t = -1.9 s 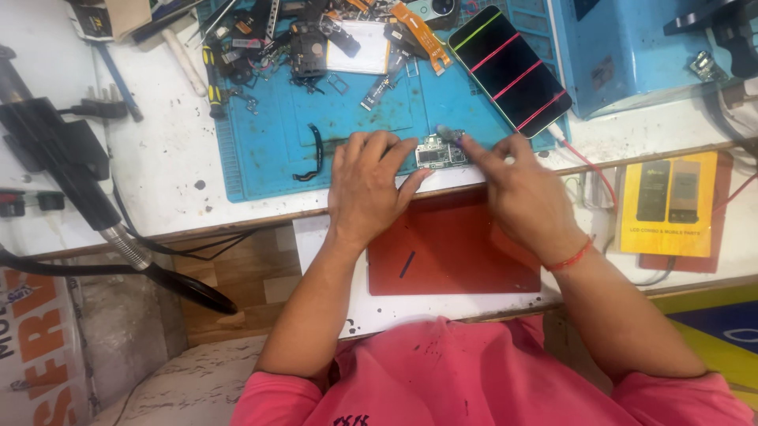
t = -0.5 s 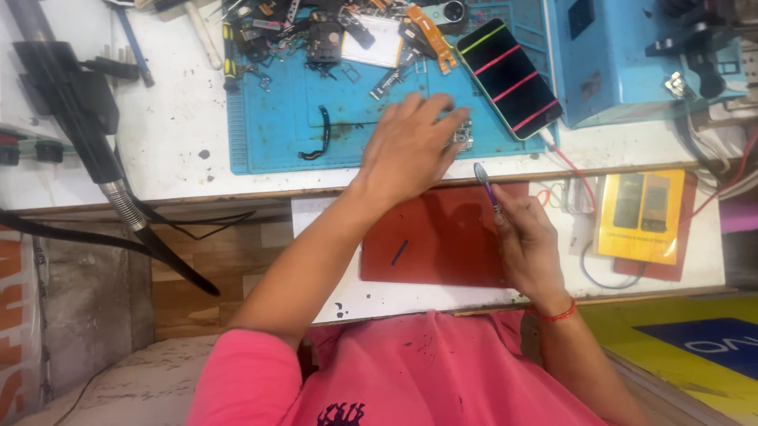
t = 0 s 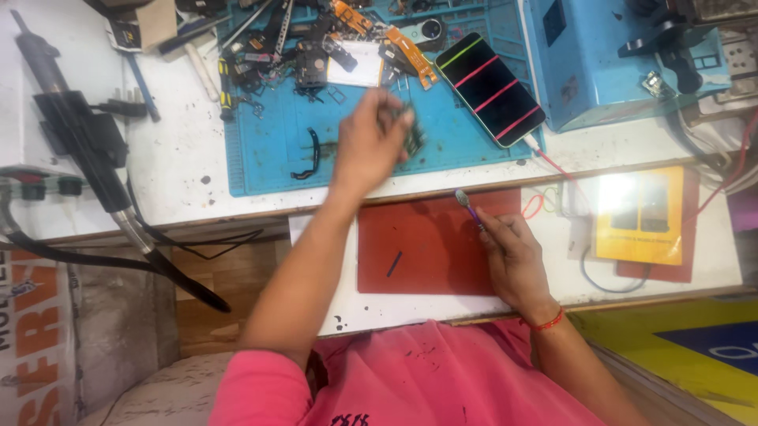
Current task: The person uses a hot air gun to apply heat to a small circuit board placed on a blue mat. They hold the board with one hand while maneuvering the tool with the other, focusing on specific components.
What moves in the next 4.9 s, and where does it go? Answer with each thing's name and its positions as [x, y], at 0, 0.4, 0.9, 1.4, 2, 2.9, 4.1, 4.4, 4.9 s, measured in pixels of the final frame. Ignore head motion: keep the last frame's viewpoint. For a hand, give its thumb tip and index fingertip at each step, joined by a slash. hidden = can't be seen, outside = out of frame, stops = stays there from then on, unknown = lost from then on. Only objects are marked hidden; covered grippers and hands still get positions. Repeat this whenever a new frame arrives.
small green circuit board: [406, 130] [399, 167] [424, 163] [421, 154] [422, 156] [422, 153] [415, 157] stops
purple toothbrush: [475, 217] [472, 212] [448, 152] [448, 142] [434, 165] [421, 166] [433, 149] [432, 154] [447, 152]
left hand: [413, 121]/[401, 111] [392, 186]/[378, 154] [425, 187]/[404, 155] [422, 177]/[401, 147] [422, 178]/[403, 147] [421, 177]/[399, 148] stops
right hand: [482, 229]/[473, 201] [481, 227]/[472, 198] [469, 191]/[454, 156] [470, 190]/[446, 153] [461, 199]/[436, 164] [458, 198]/[429, 161] [453, 188]/[428, 150] [460, 204]/[434, 166] [467, 195]/[449, 159]

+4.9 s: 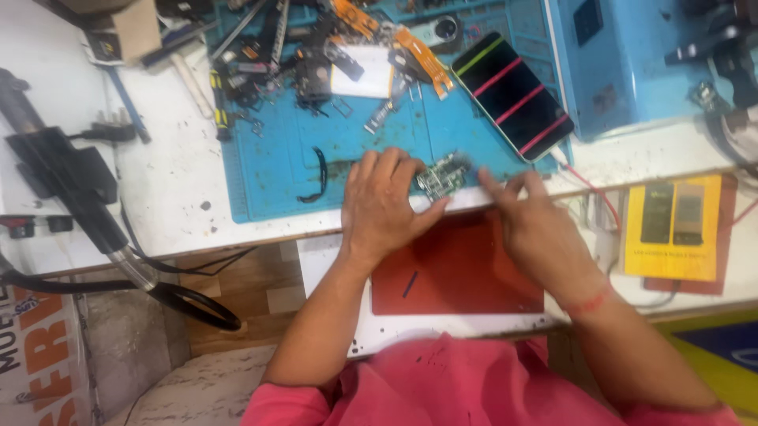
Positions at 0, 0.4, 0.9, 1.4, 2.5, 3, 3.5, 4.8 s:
purple toothbrush: [474, 168] [465, 158] [457, 166] [461, 173] [442, 194] [451, 185] [458, 180] [468, 175]
right hand: [497, 214]/[477, 176] [494, 209]/[466, 169] [486, 210]/[457, 175] [485, 220]/[461, 181] [476, 218]/[454, 183] [487, 211]/[460, 178] [493, 207]/[467, 173] [489, 215]/[469, 180]

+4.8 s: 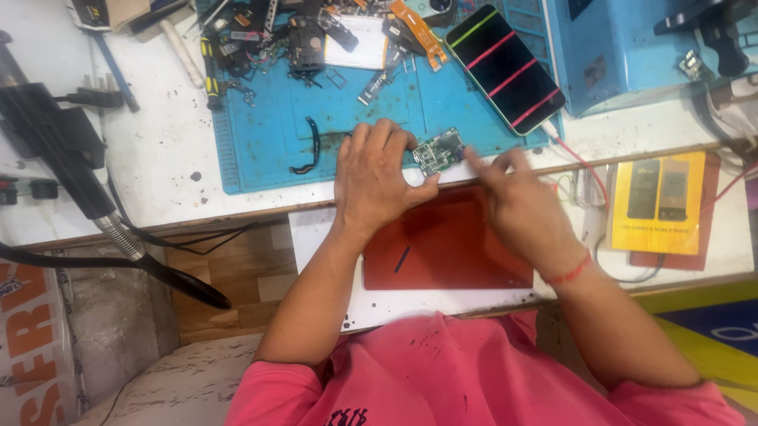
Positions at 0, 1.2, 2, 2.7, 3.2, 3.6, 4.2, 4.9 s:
small green circuit board: [438, 151] [436, 159] [435, 161] [433, 163] [419, 147] stops
purple toothbrush: [462, 149] [453, 158] [459, 150] [452, 149] [488, 216] [541, 206] stops
black hot air gun with hose: [57, 150] [57, 150] [57, 150] [57, 150] [57, 150] [53, 149] [406, 242] [343, 228]
left hand: [434, 178]/[411, 150] [434, 186]/[409, 156] [431, 187]/[407, 160] [428, 190]/[405, 162] [227, 172]/[177, 167] [78, 181]/[55, 177] [393, 267]/[388, 253] [351, 228]/[366, 199]
right hand: [482, 191]/[462, 155] [483, 197]/[462, 160] [483, 198]/[460, 160] [481, 197]/[456, 160] [497, 239]/[492, 225] [466, 254]/[461, 234] [426, 237]/[426, 216] [524, 141]/[476, 123]

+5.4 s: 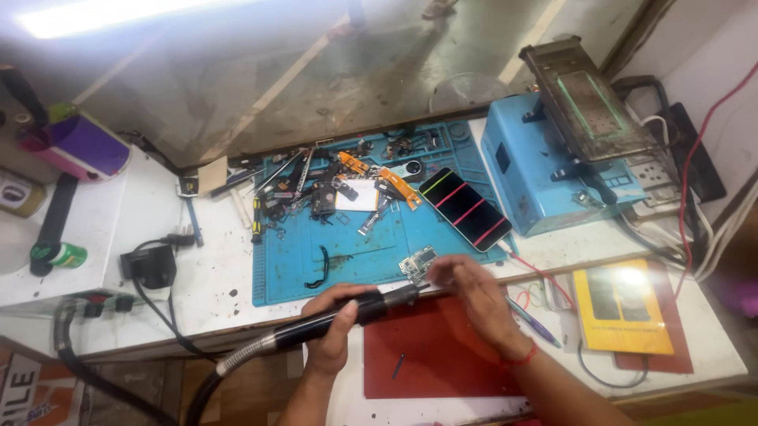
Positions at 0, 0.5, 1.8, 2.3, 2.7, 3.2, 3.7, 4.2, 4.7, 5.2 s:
small green circuit board: [418, 263] [413, 289] [414, 292] [421, 294] [415, 288] [417, 289] [414, 288] [413, 294] [416, 284] [412, 279]
black hot air gun with hose: [340, 317] [335, 285] [340, 301] [340, 303] [328, 298] [332, 298] [339, 295] [339, 297] [334, 293] [336, 290]
left hand: [350, 305]/[363, 290] [345, 273]/[358, 263] [353, 290]/[367, 283] [356, 288]/[364, 280] [336, 286]/[342, 274] [341, 280]/[350, 273] [352, 282]/[363, 274] [352, 284]/[362, 276] [343, 279]/[351, 269] [348, 277]/[355, 269]
right hand: [455, 262]/[431, 263] [429, 281]/[416, 252] [423, 286]/[416, 264] [437, 292]/[419, 270] [434, 288]/[422, 268] [434, 291]/[421, 265] [423, 293]/[415, 261] [410, 307]/[412, 271] [429, 282]/[428, 268] [432, 286]/[427, 264]

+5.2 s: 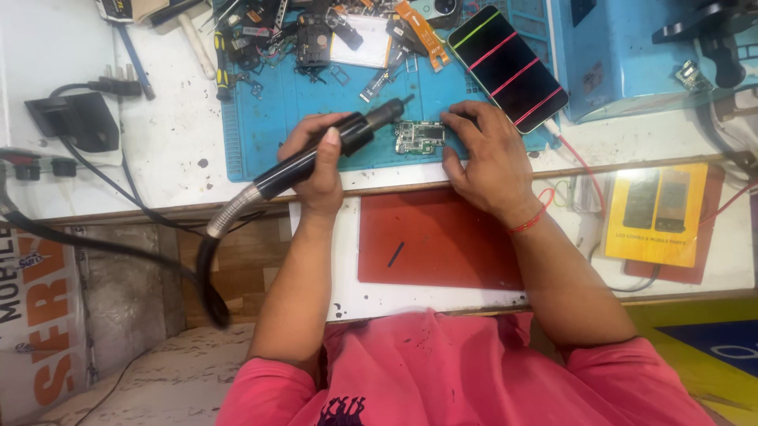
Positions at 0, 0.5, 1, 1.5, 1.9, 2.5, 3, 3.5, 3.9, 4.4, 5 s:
black hot air gun with hose: [322, 151] [336, 154] [340, 161] [327, 154] [340, 162] [326, 157] [329, 151] [342, 157] [328, 155] [299, 157] [303, 158]
left hand: [337, 135]/[347, 124] [352, 136]/[358, 127] [353, 141]/[361, 135] [344, 137]/[353, 130] [354, 139]/[363, 133] [348, 141]/[357, 134] [348, 132]/[357, 127] [355, 133]/[362, 128] [347, 144]/[358, 135] [310, 140]/[319, 126] [318, 142]/[330, 130]

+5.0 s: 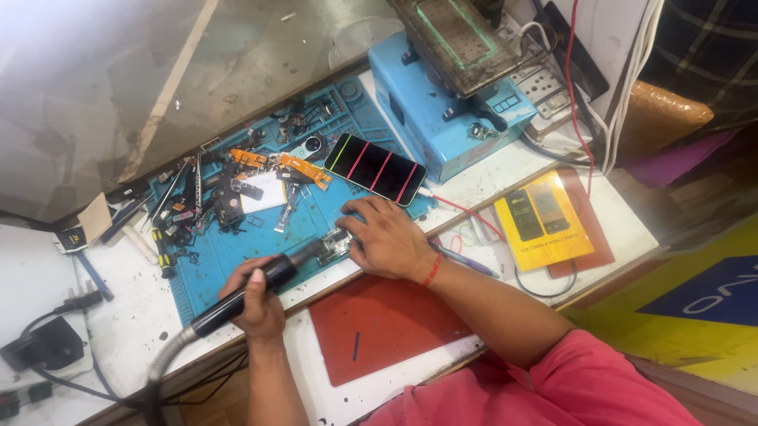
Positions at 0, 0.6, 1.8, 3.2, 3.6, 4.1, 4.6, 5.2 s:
black hot air gun with hose: [249, 293] [254, 276] [264, 289] stops
left hand: [257, 275]/[267, 262] [266, 265]/[273, 254] [277, 274]/[286, 263] [280, 265]/[285, 255] [277, 266]/[281, 258] [278, 262]/[284, 252] [285, 264]/[289, 254] [275, 263]/[285, 257]

